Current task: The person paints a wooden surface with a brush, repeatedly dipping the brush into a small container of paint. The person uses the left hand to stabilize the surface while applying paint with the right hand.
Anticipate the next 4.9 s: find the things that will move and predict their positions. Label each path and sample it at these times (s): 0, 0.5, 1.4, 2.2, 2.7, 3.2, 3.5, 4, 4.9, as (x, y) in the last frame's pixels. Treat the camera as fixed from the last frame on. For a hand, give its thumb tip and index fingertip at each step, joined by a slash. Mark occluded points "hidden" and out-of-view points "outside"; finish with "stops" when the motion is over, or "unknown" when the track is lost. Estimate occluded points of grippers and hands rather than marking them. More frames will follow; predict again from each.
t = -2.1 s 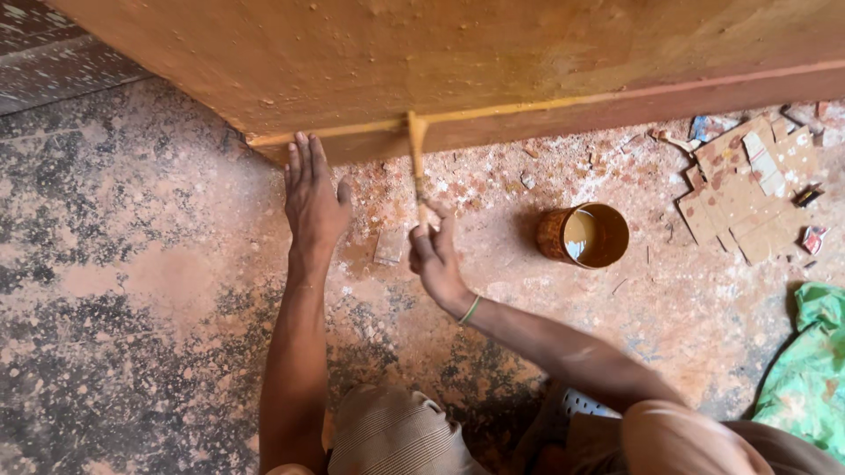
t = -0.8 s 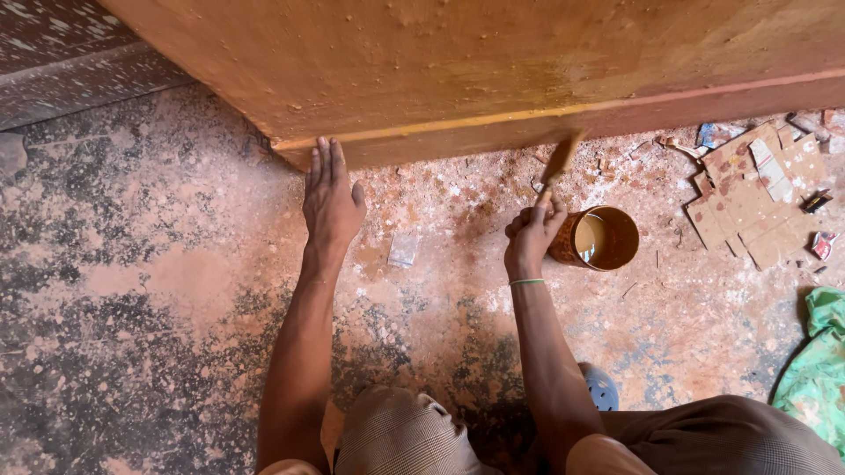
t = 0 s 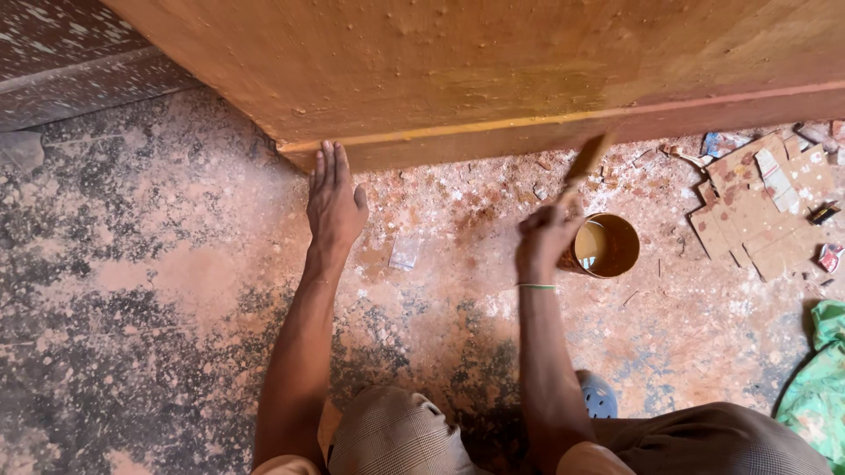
wooden-handled paintbrush: (573, 178) (426, 185) (471, 162) (546, 144) (524, 156) (327, 181) (474, 153) (379, 180) (441, 181)
left hand: (360, 187)/(333, 143) (359, 186)/(333, 142) (359, 186)/(332, 143) (360, 185)/(334, 144) (360, 188)/(334, 144) (363, 186)/(333, 143) (364, 191)/(335, 145) (364, 193)/(333, 148) (336, 190)/(307, 145)
right hand: (569, 195)/(562, 192) (437, 229)/(435, 208) (469, 209)/(468, 196) (529, 179)/(534, 173) (496, 198)/(499, 190) (353, 217)/(345, 199) (473, 197)/(470, 186) (391, 223)/(391, 207) (440, 216)/(444, 210)

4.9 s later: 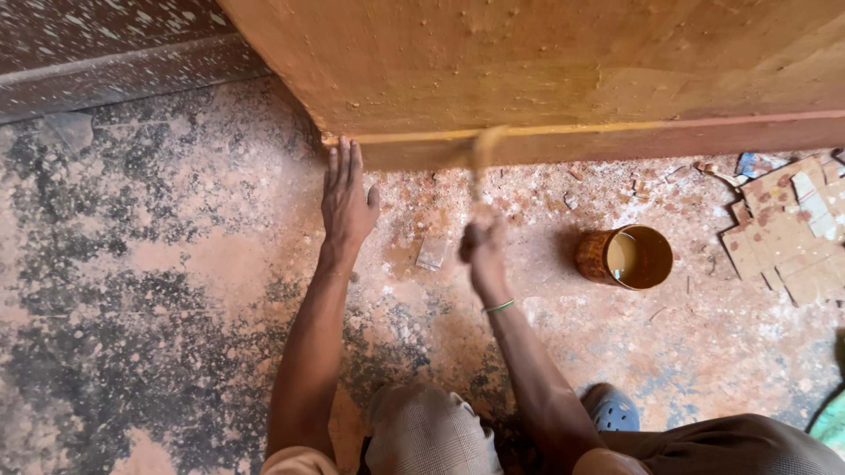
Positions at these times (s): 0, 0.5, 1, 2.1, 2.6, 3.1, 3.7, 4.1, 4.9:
wooden-handled paintbrush: (478, 183) (515, 182) (444, 177) (510, 155) (551, 181) (478, 189) (613, 176) (442, 206) (427, 200)
right hand: (474, 218)/(478, 212) (491, 214)/(502, 205) (447, 211)/(448, 195) (482, 202)/(488, 190) (534, 202)/(539, 200) (468, 226)/(482, 202) (593, 193)/(602, 184) (448, 237)/(450, 220) (444, 238)/(448, 211)

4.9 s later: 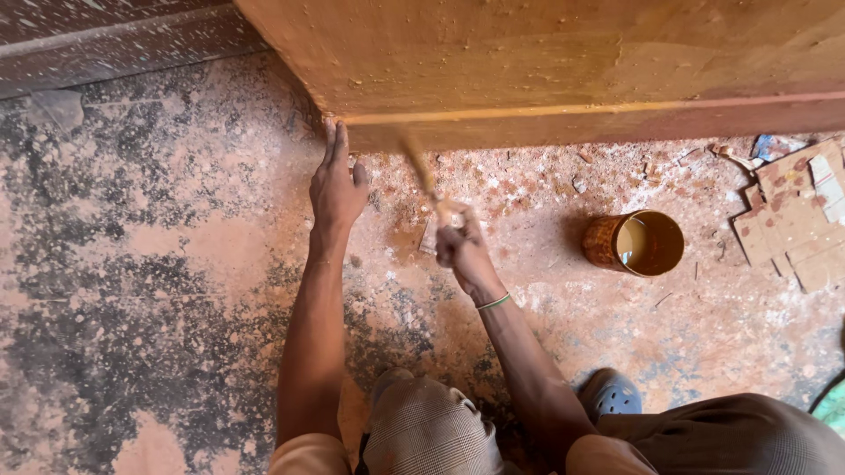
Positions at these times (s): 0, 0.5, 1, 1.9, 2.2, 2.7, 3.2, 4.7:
wooden-handled paintbrush: (429, 186) (585, 158) (486, 158) (487, 173) (384, 175) (507, 173) (379, 160) (453, 173)
left hand: (358, 166)/(335, 124) (359, 167)/(338, 123) (358, 168)/(336, 127) (360, 164)/(332, 119) (351, 158)/(319, 116) (350, 155)/(322, 118) (348, 159)/(316, 121) (354, 158)/(323, 119)
right hand: (446, 226)/(450, 198) (553, 190)/(571, 178) (481, 202)/(485, 180) (460, 220)/(472, 204) (394, 212)/(395, 193) (472, 212)/(490, 193) (398, 204)/(395, 179) (446, 218)/(453, 202)

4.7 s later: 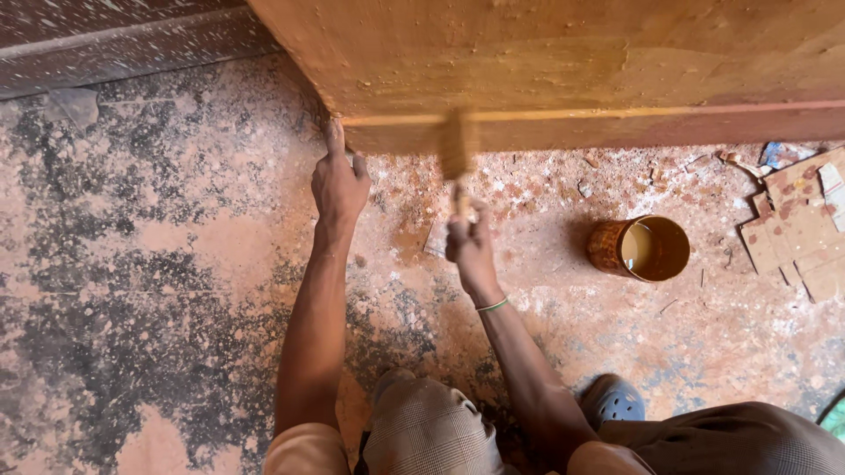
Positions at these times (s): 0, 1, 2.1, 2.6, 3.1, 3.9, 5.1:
wooden-handled paintbrush: (457, 172) (452, 182) (582, 172) (428, 188) (627, 139) (690, 109) (417, 125)
left hand: (358, 155)/(328, 117) (356, 153)/(324, 115) (357, 156)/(326, 116) (356, 153)/(325, 115) (358, 154)/(325, 112) (369, 100)/(314, 12) outside
right hand: (450, 217)/(457, 201) (457, 220)/(465, 199) (547, 196)/(565, 191) (447, 225)/(446, 210) (588, 172)/(613, 158) (643, 158)/(655, 140) (449, 175)/(442, 150)

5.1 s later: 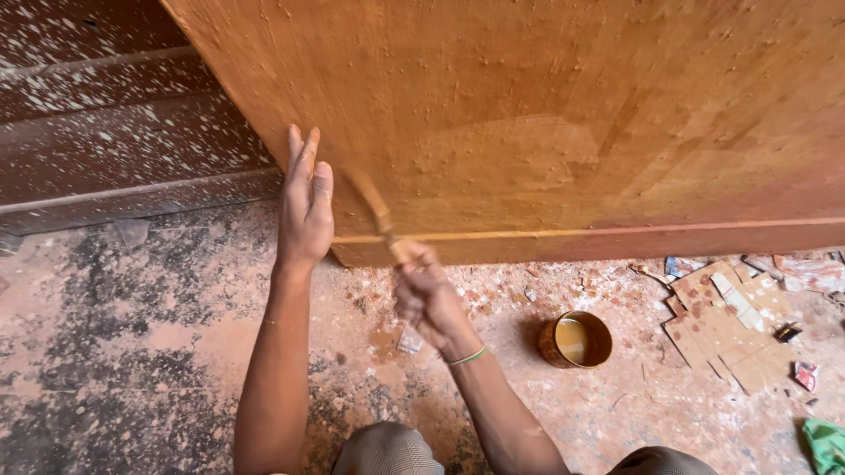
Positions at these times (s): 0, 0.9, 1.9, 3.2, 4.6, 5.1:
wooden-handled paintbrush: (387, 231) (383, 225) (485, 157) (568, 227) (720, 249) (581, 245)
left hand: (325, 164)/(315, 129) (302, 185)/(298, 158) (395, 186)/(374, 138) (540, 142)/(513, 93) (544, 157)/(527, 95) (536, 188)/(506, 125)
right hand: (409, 264)/(404, 247) (391, 252)/(387, 249) (521, 202)/(514, 177) (571, 267)/(579, 246) (712, 273)/(703, 273) (600, 275)/(612, 251)

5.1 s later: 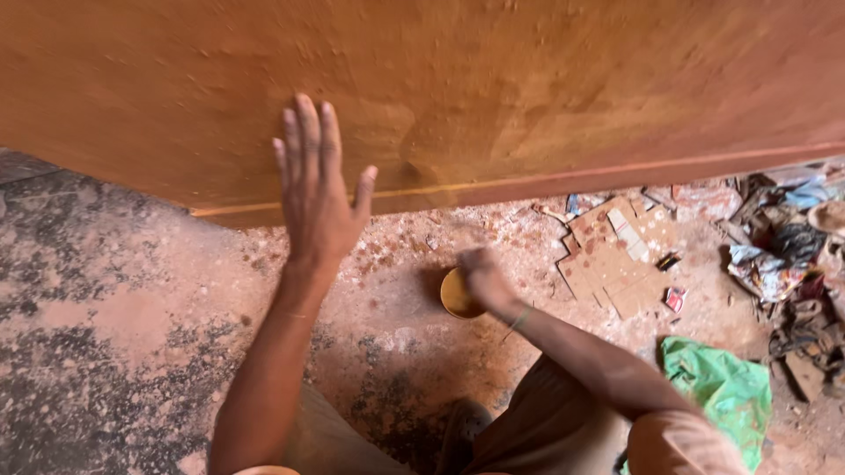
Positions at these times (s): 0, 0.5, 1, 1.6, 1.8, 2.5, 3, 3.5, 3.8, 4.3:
wooden-handled paintbrush: (450, 211) (535, 180) (551, 184) (431, 203) (560, 179) (423, 181) (660, 163) (476, 184) (609, 192) (430, 206)
left hand: (375, 167)/(322, 104) (380, 159)/(341, 99) (383, 151)/(341, 98) (333, 168)/(288, 109) (332, 167)/(286, 106) (343, 164)/(305, 102) (347, 168)/(305, 101) (346, 162)/(300, 96) (349, 162)/(300, 97) (342, 159)/(294, 92)
right hand: (471, 239)/(479, 216) (515, 233)/(542, 209) (540, 228)/(555, 201) (449, 255)/(448, 227) (543, 221)/(565, 198) (447, 234)/(452, 211) (626, 185)/(656, 175) (476, 232)/(484, 207) (584, 212)/(580, 217) (434, 246)/(432, 225)

